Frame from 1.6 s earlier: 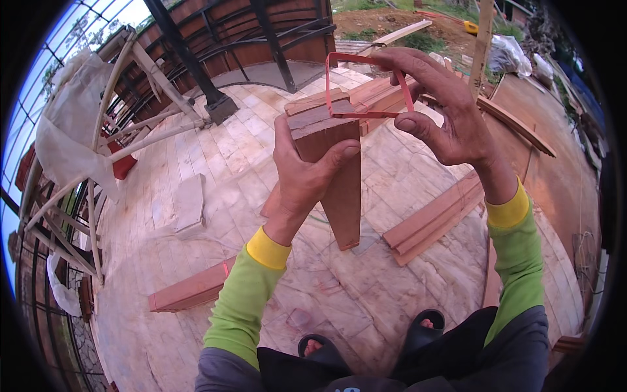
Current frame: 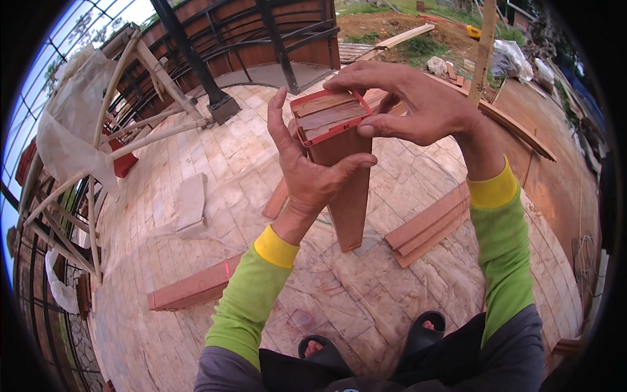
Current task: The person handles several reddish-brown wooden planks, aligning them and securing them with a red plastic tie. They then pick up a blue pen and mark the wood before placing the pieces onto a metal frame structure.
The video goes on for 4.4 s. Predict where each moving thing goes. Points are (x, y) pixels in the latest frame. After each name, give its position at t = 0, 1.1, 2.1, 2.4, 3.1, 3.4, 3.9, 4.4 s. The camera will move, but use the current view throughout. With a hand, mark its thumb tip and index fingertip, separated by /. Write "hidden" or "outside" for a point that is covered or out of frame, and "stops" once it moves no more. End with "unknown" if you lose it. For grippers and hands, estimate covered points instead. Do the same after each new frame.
bundle of reddish-brown wooden planks: (345, 181) (351, 187) (348, 181) (347, 182) (348, 184) (348, 183) (349, 184) (345, 201)
red plastic strap loop: (330, 116) (327, 116) (329, 111) (327, 111) (330, 113) (329, 112) (317, 95) (305, 101)
left hand: (382, 164)/(286, 91) (372, 155)/(287, 89) (367, 153)/(286, 91) (367, 153)/(281, 89) (370, 159)/(288, 92) (369, 154)/(278, 88) (368, 145)/(282, 88) (353, 148)/(299, 90)
right hand: (361, 133)/(331, 82) (356, 124)/(341, 114) (363, 103)/(355, 98) (363, 102)/(357, 95) (377, 121)/(364, 106) (371, 121)/(365, 107) (347, 103)/(340, 91) (324, 145)/(312, 128)

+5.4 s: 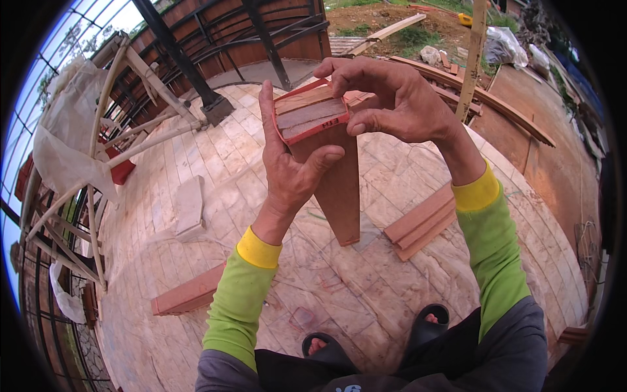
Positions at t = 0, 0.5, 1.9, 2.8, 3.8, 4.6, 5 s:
bundle of reddish-brown wooden planks: (337, 180) (339, 180) (330, 171) (327, 159) (333, 176) (332, 169) (337, 163)
red plastic strap loop: (311, 111) (314, 113) (308, 115) (304, 98) (324, 78) (335, 70) (325, 64)
left hand: (344, 155)/(263, 86) (344, 162)/(266, 83) (263, 151)/(265, 93) (357, 154)/(266, 102) (338, 142)/(292, 107) (336, 135)/(292, 99) (340, 129)/(295, 95)
right hand: (350, 132)/(329, 87) (353, 141)/(328, 85) (348, 143)/(329, 90) (338, 124)/(335, 94) (348, 107)/(350, 63) (358, 86)/(338, 75) (344, 93)/(351, 57)

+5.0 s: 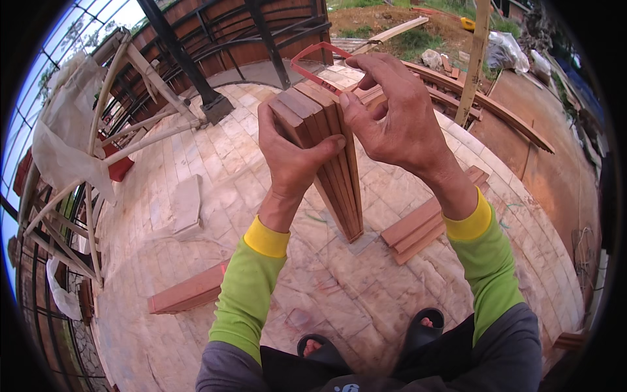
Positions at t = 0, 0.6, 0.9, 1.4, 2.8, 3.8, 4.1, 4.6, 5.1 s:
bundle of reddish-brown wooden planks: (335, 169) (341, 196) (342, 194) (338, 177) (341, 180) (346, 176) (346, 178) (342, 191) (344, 193)
red plastic strap loop: (325, 69) (303, 96) (305, 98) (306, 99) (317, 105) (326, 101) (323, 102) (313, 100) (316, 102)
left hand: (339, 135)/(294, 99) (322, 114)/(295, 97) (332, 115)/(300, 99) (352, 139)/(306, 92) (361, 142)/(295, 83) (364, 141)/(303, 82) (361, 134)/(302, 81) (355, 118)/(296, 78) (357, 117)/(296, 79)
right hand: (344, 99)/(351, 62) (316, 126)/(328, 95) (310, 124)/(339, 97) (347, 94)/(344, 83) (365, 98)/(355, 91) (366, 110)/(362, 95) (352, 119)/(350, 100) (331, 123)/(327, 101) (335, 124)/(330, 107)

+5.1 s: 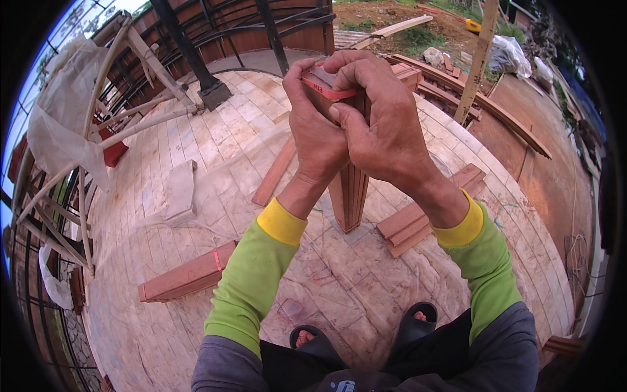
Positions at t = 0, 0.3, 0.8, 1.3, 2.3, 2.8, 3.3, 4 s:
bundle of reddish-brown wooden planks: (349, 178) (350, 179) (345, 163) (344, 161) (348, 165) (349, 164) (351, 160) (356, 160)
red plastic strap loop: (326, 84) (327, 86) (330, 87) (327, 85) (337, 88) (339, 90) (352, 92) (346, 95)
left hand: (366, 103)/(307, 61) (369, 104)/(307, 61) (353, 124)/(324, 67) (354, 121)/(320, 65) (358, 122)/(340, 78) (363, 126)/(342, 81) (363, 124)/(344, 86) (346, 113)/(341, 87)
right hand: (345, 107)/(342, 89) (347, 108)/(345, 92) (350, 109)/(349, 94) (348, 105)/(349, 92) (363, 78)/(356, 95) (363, 93)/(355, 93) (357, 102)/(355, 87) (359, 91)/(351, 87)

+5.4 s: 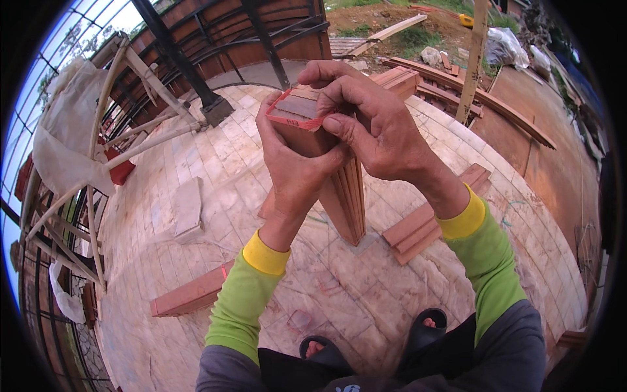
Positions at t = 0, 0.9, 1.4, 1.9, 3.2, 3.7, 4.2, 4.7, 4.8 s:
red plastic strap loop: (299, 109) (295, 76) (304, 99) (321, 87) (299, 104) (316, 93) (318, 96) stops
left hand: (350, 141)/(291, 96) (348, 135)/(303, 103) (359, 127)/(292, 97) (352, 138)/(305, 92) (352, 134)/(297, 84) (351, 138)/(289, 79) (349, 140)/(292, 84) unknown
right hand: (331, 119)/(325, 110) (330, 96)/(322, 88) (303, 129)/(313, 68) (337, 112)/(316, 62) (314, 114)/(285, 82) (355, 109)/(322, 69) (359, 111)/(339, 80) (360, 105)/(340, 81) (363, 105)/(344, 82)

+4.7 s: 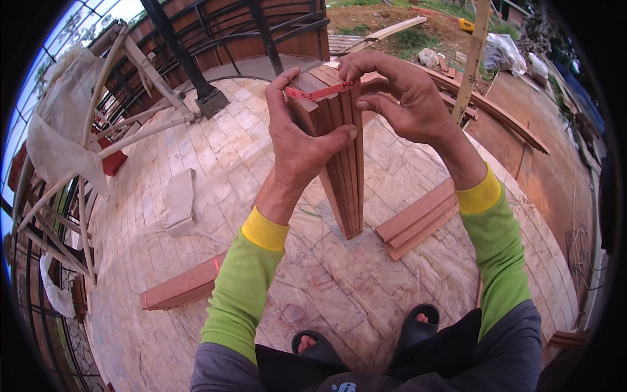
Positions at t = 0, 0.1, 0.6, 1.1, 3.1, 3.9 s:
bundle of reddish-brown wooden planks: (343, 167) (343, 167) (345, 174) (340, 182) (350, 162) (354, 158)
red plastic strap loop: (322, 87) (324, 87) (316, 88) (311, 95) (343, 94) (338, 98)
right hand: (365, 96)/(347, 71) (367, 96)/(351, 72) (342, 118)/(330, 87) (334, 122)/(325, 96) (350, 97)/(349, 89) (351, 98)/(348, 93)

